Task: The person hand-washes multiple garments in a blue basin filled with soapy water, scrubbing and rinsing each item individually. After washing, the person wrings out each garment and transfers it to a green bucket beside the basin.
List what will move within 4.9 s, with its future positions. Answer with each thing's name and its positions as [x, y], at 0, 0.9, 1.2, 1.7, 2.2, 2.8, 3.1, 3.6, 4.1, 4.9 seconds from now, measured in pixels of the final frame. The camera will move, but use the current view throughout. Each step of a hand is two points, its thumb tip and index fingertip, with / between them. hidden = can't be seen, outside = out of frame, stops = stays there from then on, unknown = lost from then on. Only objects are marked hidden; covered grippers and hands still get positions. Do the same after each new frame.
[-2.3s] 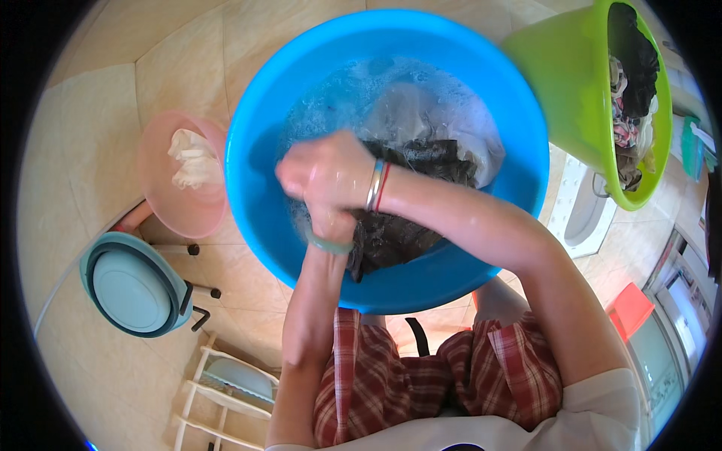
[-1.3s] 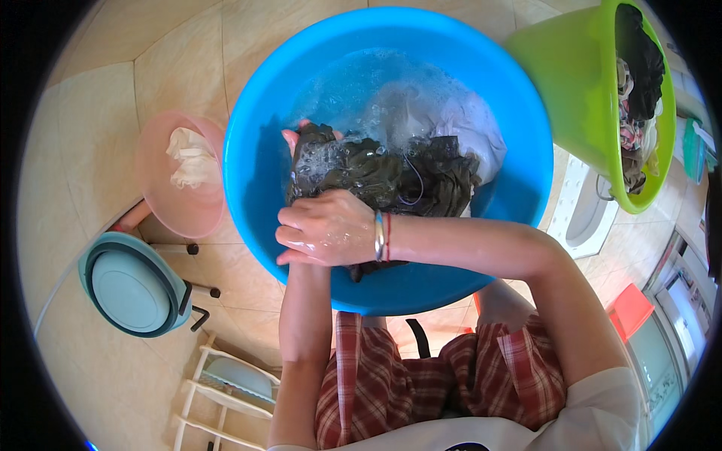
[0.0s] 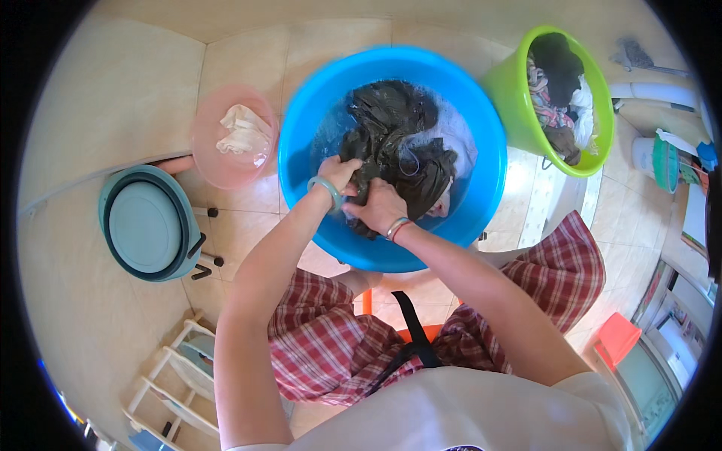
dark olive shorts: [391, 147] [411, 168] [415, 180] [420, 174] [438, 171] [431, 178] [422, 170] [420, 185] [418, 174] [408, 159]
left hand: [363, 160]/[357, 164] [393, 165]/[394, 156] [406, 142]/[400, 134] [388, 165]/[369, 135] [400, 153]/[406, 134] [515, 245]/[514, 231] [500, 233]/[485, 189] [522, 226]/[502, 220] [384, 129]/[381, 129] [314, 153]/[310, 159]
right hand: [353, 203]/[371, 192] [452, 156]/[433, 158] [434, 162]/[466, 127] [457, 146]/[454, 138] [477, 126]/[485, 98] [460, 162]/[443, 160] [450, 142]/[433, 143] [446, 179]/[431, 177] [414, 182]/[405, 185] [551, 108]/[535, 101]

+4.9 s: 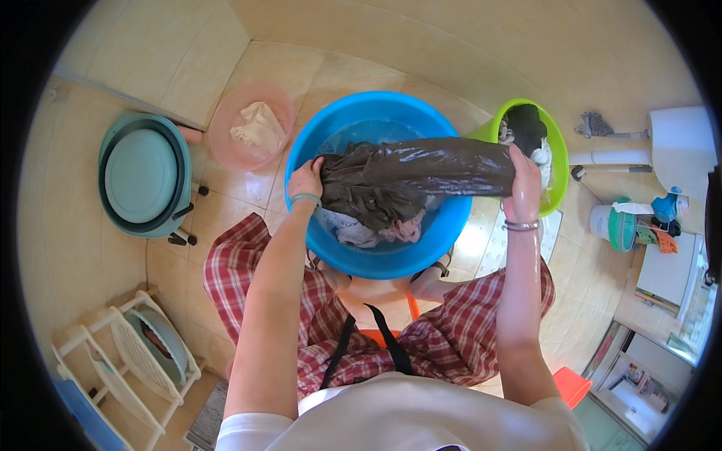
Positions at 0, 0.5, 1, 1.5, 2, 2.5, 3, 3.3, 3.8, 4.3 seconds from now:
dark olive shorts: [400, 175] [396, 161] [393, 184] [401, 171] [396, 174] [405, 184] [416, 189] [400, 186] [426, 191] [413, 184]
left hand: [320, 158]/[312, 164] [402, 168]/[402, 153] [455, 221]/[463, 216] [411, 201]/[409, 191] [439, 218]/[431, 203] [450, 219]/[451, 200] [418, 188]/[413, 181] [449, 220]/[448, 209] [425, 190]/[418, 173] [445, 211]/[442, 204]
right hand: [512, 148]/[502, 144] [429, 174]/[430, 168] [411, 165]/[405, 154] [397, 184]/[392, 173] [409, 174]/[404, 162] [414, 181]/[409, 167] [412, 189]/[408, 174] [419, 187]/[415, 171] [413, 181]/[410, 165] [416, 191]/[412, 172]

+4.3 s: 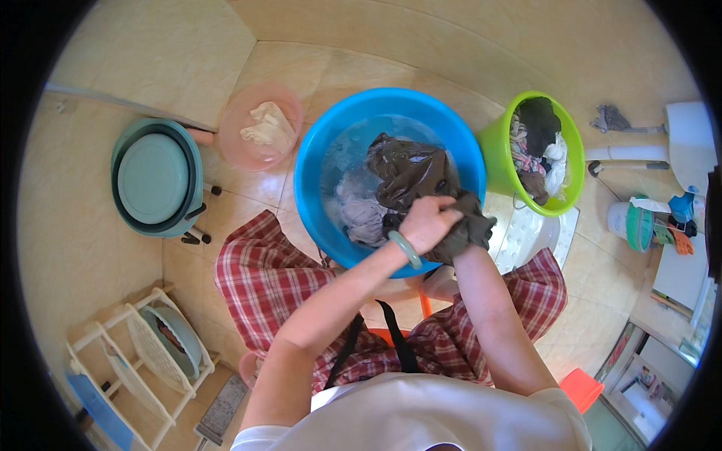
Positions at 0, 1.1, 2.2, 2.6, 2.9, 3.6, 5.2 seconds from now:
dark olive shorts: [423, 183] [386, 172] [408, 180] [403, 185] [400, 176] [386, 166] [393, 138]
left hand: [455, 210]/[452, 203] [318, 99]/[317, 109] [361, 180]/[353, 158] [386, 183]/[368, 166] [366, 183]/[364, 142] [376, 177]/[380, 153] [383, 121]/[376, 116]
right hand: [426, 189]/[423, 170] [467, 196]/[466, 194] [487, 187]/[480, 165] [442, 166]/[437, 164] [467, 153]/[458, 146] [409, 176]/[405, 158] [415, 130]/[430, 128]

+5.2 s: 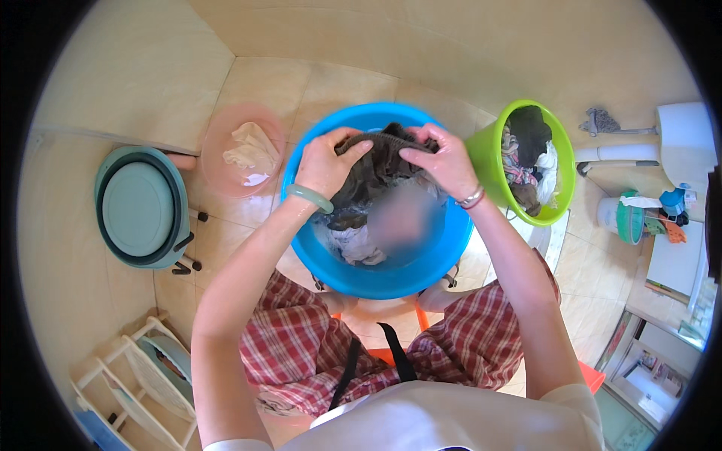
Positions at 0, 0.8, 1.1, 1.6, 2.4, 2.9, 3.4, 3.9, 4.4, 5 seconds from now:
dark olive shorts: [378, 163] [364, 175] [389, 176] [453, 177] [379, 189] [391, 237] [411, 212] [418, 213] [416, 216] [417, 208]
left hand: [367, 146]/[359, 140] [368, 161]/[384, 159] [352, 201]/[359, 209] [346, 199]/[355, 203] [342, 209]/[378, 208] [369, 204]/[396, 199] [390, 218]/[407, 212] [388, 233]/[405, 224] [436, 250]/[395, 197] [385, 225]/[409, 217]
right hand: [401, 153]/[417, 149] [373, 200]/[387, 149] [424, 180]/[437, 154] [517, 201]/[544, 152] [421, 221]/[429, 201] [433, 328]/[433, 325] [439, 166]/[446, 155] [445, 173]/[429, 167] [412, 178]/[413, 156] [464, 177]/[445, 161]

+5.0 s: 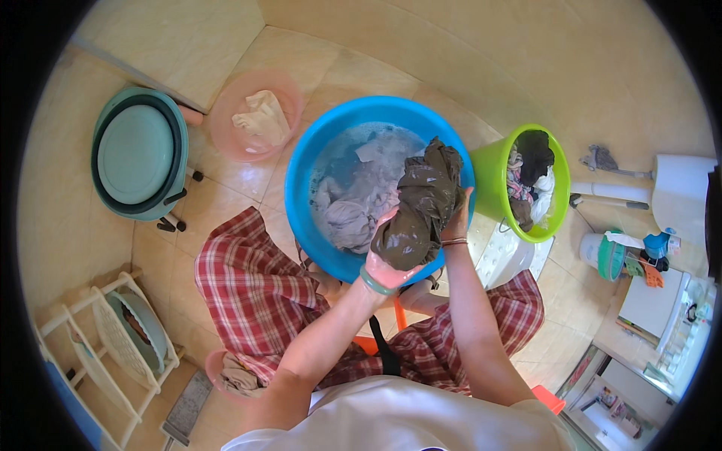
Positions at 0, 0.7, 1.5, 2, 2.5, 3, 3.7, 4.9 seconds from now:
dark olive shorts: [423, 203] [441, 220] [434, 214] [429, 195] [435, 187] [480, 215] [437, 221] [442, 204]
left hand: [394, 212]/[418, 207] [430, 236]/[434, 219] [375, 190]/[410, 207] [392, 166]/[363, 145] [439, 164]/[417, 134] [477, 240]/[497, 232] [443, 288]/[452, 285] [426, 222]/[432, 209]
right hand: [469, 184]/[453, 167] [474, 162]/[450, 154] [457, 210]/[479, 203] [474, 186]/[473, 174] [459, 170]/[449, 170] [452, 185]/[434, 172] [425, 183]/[410, 185] [453, 163]/[443, 155]

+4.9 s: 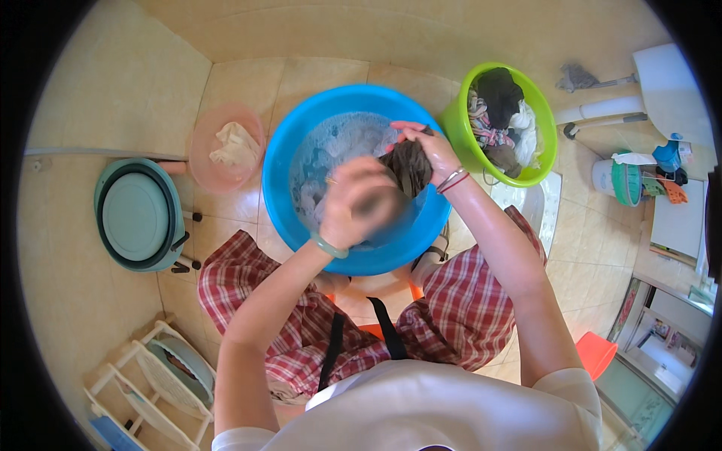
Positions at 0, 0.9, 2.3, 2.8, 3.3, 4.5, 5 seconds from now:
dark olive shorts: [400, 175] [519, 131] [515, 138] stops
pale pink garment: hidden [403, 147] [386, 202] [379, 221] [379, 204] [353, 142] [342, 158]
light lavender garment: [314, 201] [314, 201] [314, 201] [329, 200] [324, 200] [371, 216] [371, 216]
left hand: [383, 198]/[382, 184] [498, 119]/[478, 90] [358, 180]/[362, 155] [372, 225]/[380, 216] [363, 228]/[361, 229] [333, 150]/[338, 147] [332, 134]/[345, 140]
right hand: [405, 130]/[395, 125] [544, 124]/[550, 104] [385, 219]/[385, 209] [387, 227]/[391, 227] [391, 215]/[398, 221] [362, 150]/[364, 142] [318, 190]/[319, 177]

